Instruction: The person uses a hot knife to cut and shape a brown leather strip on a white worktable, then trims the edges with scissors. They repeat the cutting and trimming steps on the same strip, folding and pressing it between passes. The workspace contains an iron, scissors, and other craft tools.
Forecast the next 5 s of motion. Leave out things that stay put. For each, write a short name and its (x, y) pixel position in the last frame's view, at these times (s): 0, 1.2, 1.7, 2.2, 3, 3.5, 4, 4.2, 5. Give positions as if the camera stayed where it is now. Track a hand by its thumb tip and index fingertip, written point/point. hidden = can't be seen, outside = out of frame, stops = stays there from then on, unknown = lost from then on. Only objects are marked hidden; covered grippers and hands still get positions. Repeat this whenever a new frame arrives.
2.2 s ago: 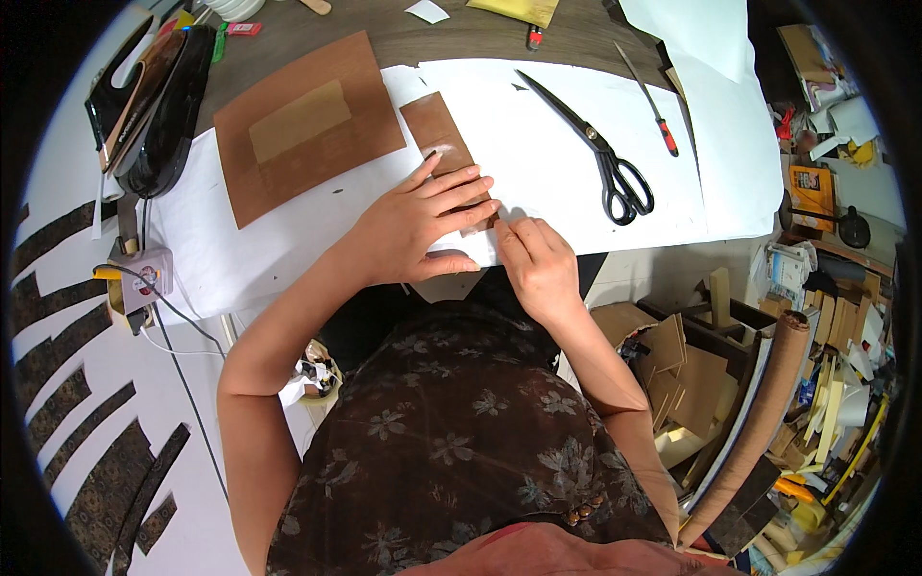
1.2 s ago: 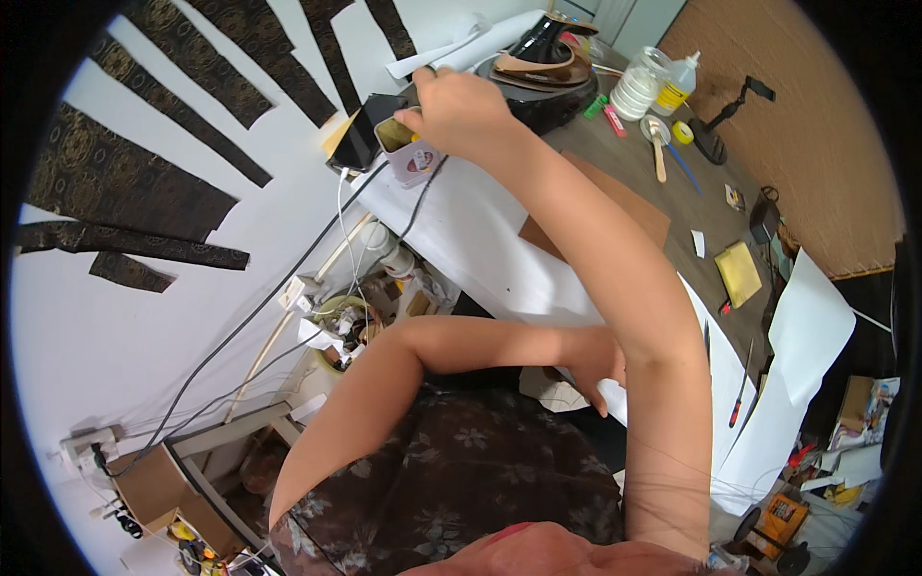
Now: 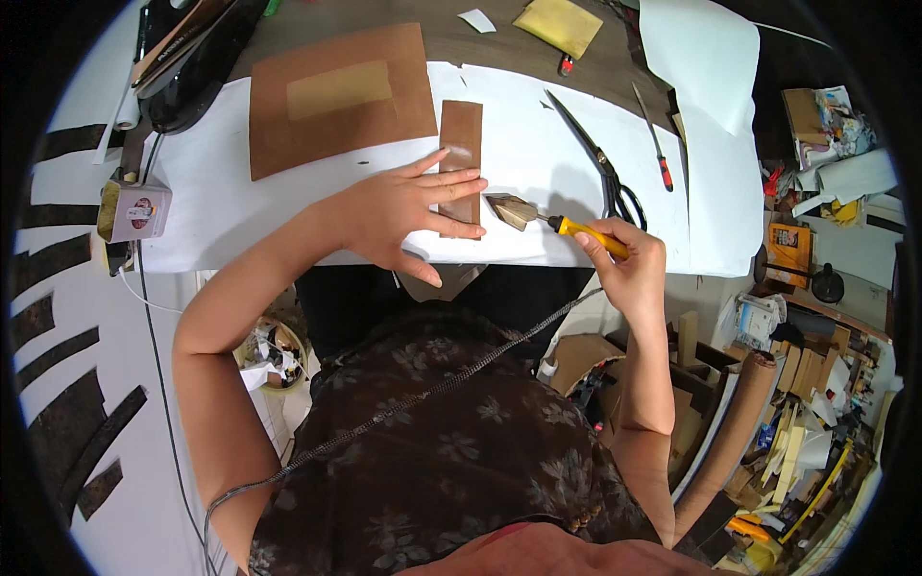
yellow-handled hot knife: (556, 223) (549, 225) (547, 240) (544, 250) (547, 243) (544, 256) (552, 246) (548, 245) (548, 213)
left hand: (433, 287)/(480, 239) (430, 289)/(475, 245) (437, 291)/(494, 218) (437, 283)/(488, 205) (449, 269)/(486, 195) (443, 267)/(489, 193) (451, 280)/(476, 235) (455, 289)/(473, 246) (452, 295)/(480, 250)
right hand: (577, 233)/(587, 228) (567, 233)/(575, 228) (565, 250)/(574, 244) (564, 259)/(571, 249) (565, 249)/(573, 242) (561, 265)/(570, 254) (570, 254)/(580, 248) (567, 253)/(575, 247) (562, 223)/(572, 220)

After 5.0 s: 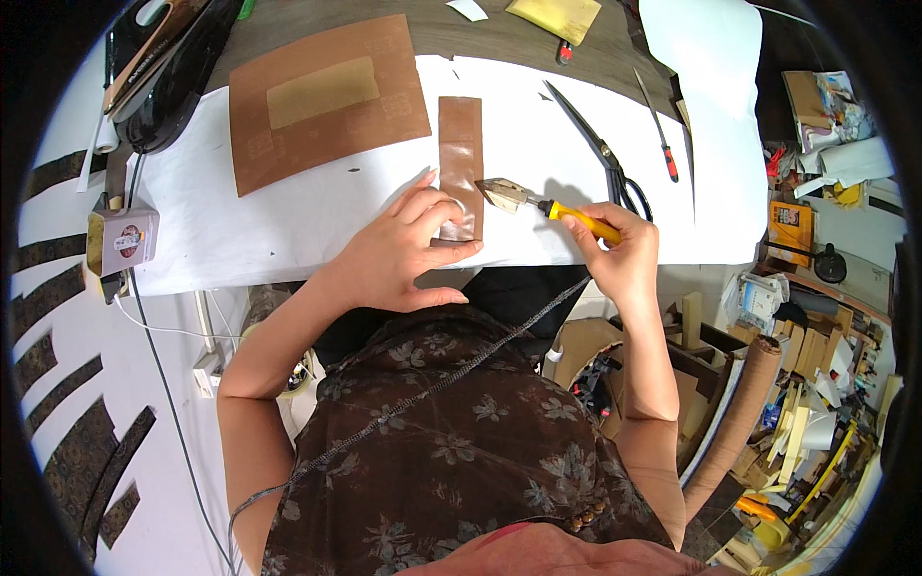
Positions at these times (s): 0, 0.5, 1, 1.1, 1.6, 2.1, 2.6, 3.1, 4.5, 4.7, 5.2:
brown leather strip: (461, 168) (459, 168) (459, 169) (460, 169) (459, 169) (458, 169) (457, 170) (458, 170) (456, 167) (464, 169) (465, 202)
yellow-handled hot knife: (550, 209) (547, 186) (541, 160) (540, 156) (533, 130) (556, 174) (542, 181) (542, 192) (533, 262) (552, 243) (61, 235)
left hand: (455, 299)/(482, 253) (462, 300)/(477, 251) (464, 305)/(478, 251) (464, 305)/(478, 250) (457, 303)/(486, 254) (448, 201)/(447, 165) (438, 156)/(475, 132) (445, 182)/(477, 139) (470, 208)/(484, 138) (472, 206)/(490, 143) (456, 207)/(458, 172)
right hand: (566, 220)/(577, 217) (565, 197)/(576, 193) (558, 170)/(570, 168) (557, 166)/(569, 164) (549, 138)/(564, 142) (572, 186)/(580, 182) (558, 192)/(567, 185) (559, 203)/(568, 196) (556, 274)/(560, 260) (577, 251)/(580, 234) (60, 219)/(70, 188)

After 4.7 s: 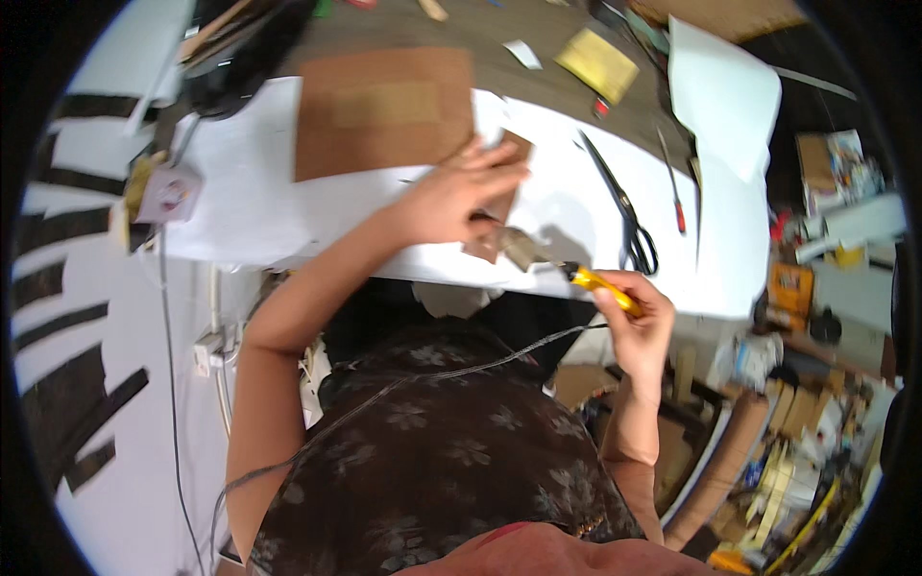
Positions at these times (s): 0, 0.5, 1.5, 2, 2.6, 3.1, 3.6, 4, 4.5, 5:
brown leather strip: (498, 199) (496, 228) (548, 211) (553, 227) (549, 197) (543, 203) stops
yellow-handled hot knife: (572, 272) (113, 160) (143, 161) stops
large black scissors: (625, 204) (623, 205) (619, 205) (628, 216) (581, 355) (546, 360) (534, 350) stops
left hand: (500, 233)/(525, 179) (487, 232)/(495, 200) (543, 217)/(545, 206) (522, 239)/(554, 219) (498, 249)/(524, 232) (505, 297)/(523, 268) (506, 313)/(524, 273) (504, 323)/(527, 278) stops
right hand: (592, 283)/(595, 269) (116, 143)/(134, 118) (633, 268)/(647, 252) (625, 275)/(633, 267) (589, 410)/(581, 387) (547, 417)/(545, 394) (525, 410)/(528, 383) stops

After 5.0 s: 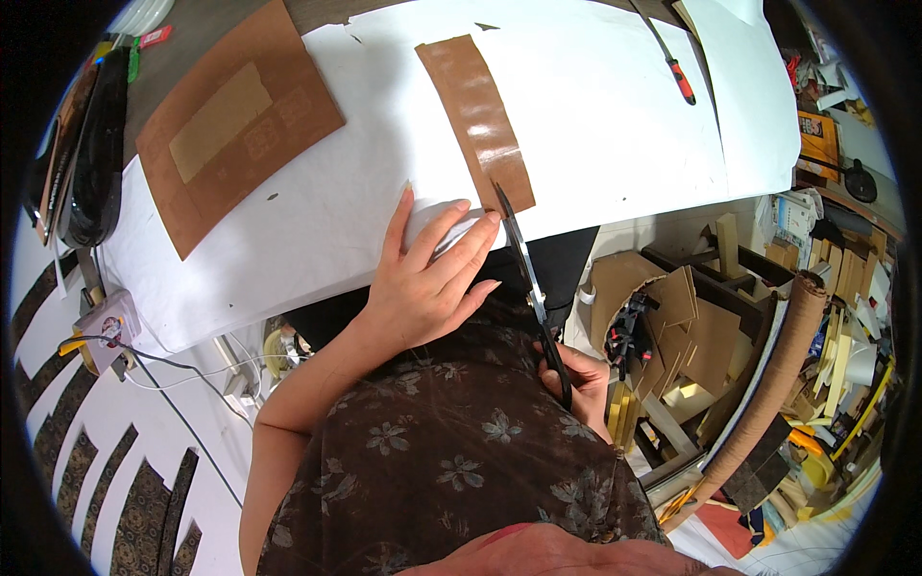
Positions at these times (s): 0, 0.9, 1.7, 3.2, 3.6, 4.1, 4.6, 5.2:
left hand: (485, 287)/(490, 231) (487, 287)/(490, 230) (487, 290)/(495, 242) (497, 205)/(480, 140) (499, 204)/(482, 133) (497, 209)/(483, 139) stops

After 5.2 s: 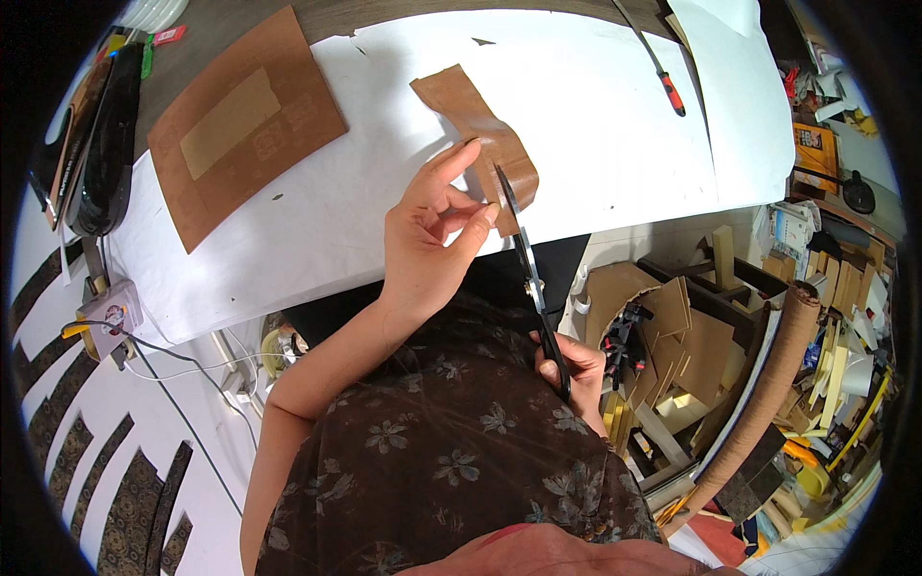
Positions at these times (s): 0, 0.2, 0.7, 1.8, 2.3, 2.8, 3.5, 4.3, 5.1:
brown leather strip: (487, 140) (487, 139) (488, 140) (498, 152) (506, 155) (506, 155) (500, 151) (504, 147) (504, 144)
left hand: (489, 218)/(477, 148) (489, 218)/(477, 146) (491, 215)/(479, 147) (496, 215)/(492, 149) (503, 222)/(502, 155) (504, 221)/(496, 150) (487, 189)/(478, 128) (497, 205)/(487, 135) (497, 209)/(485, 135)

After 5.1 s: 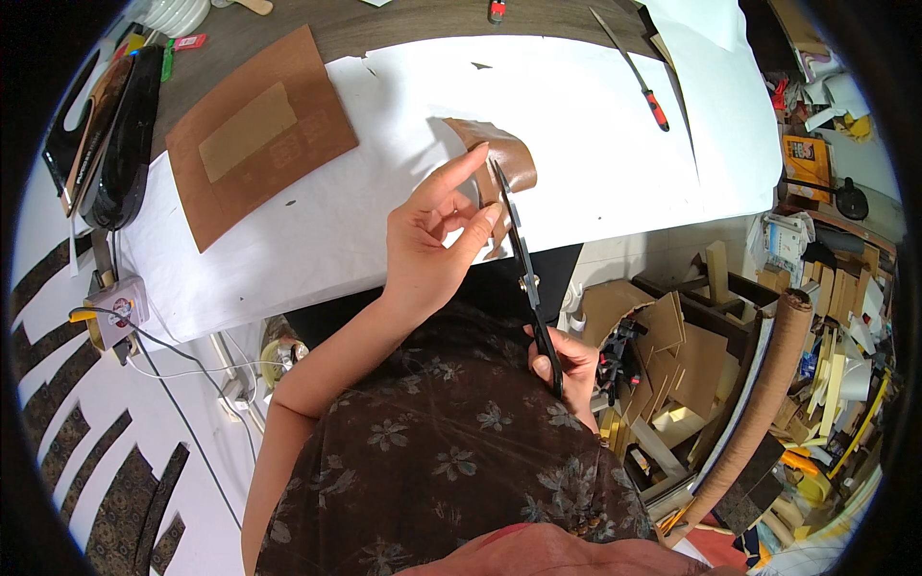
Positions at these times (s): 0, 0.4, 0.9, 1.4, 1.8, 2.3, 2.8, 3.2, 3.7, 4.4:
brown leather strip: (498, 160) (499, 160) (493, 162) (495, 156) (495, 158) (505, 162) (503, 162) (501, 161) (500, 176) (494, 182)
large black scissors: (529, 281) (530, 281) (531, 280) (533, 279) (531, 278) (532, 275) (532, 275) (531, 275) (533, 273) (528, 262)
left hand: (492, 219)/(482, 152) (491, 218)/(480, 148) (484, 197)/(472, 136) (489, 197)/(479, 134) (489, 203)/(479, 137) (500, 213)/(492, 145) (496, 214)/(486, 145) (493, 214)/(483, 144) (502, 226)/(493, 153) (500, 230)/(492, 159)

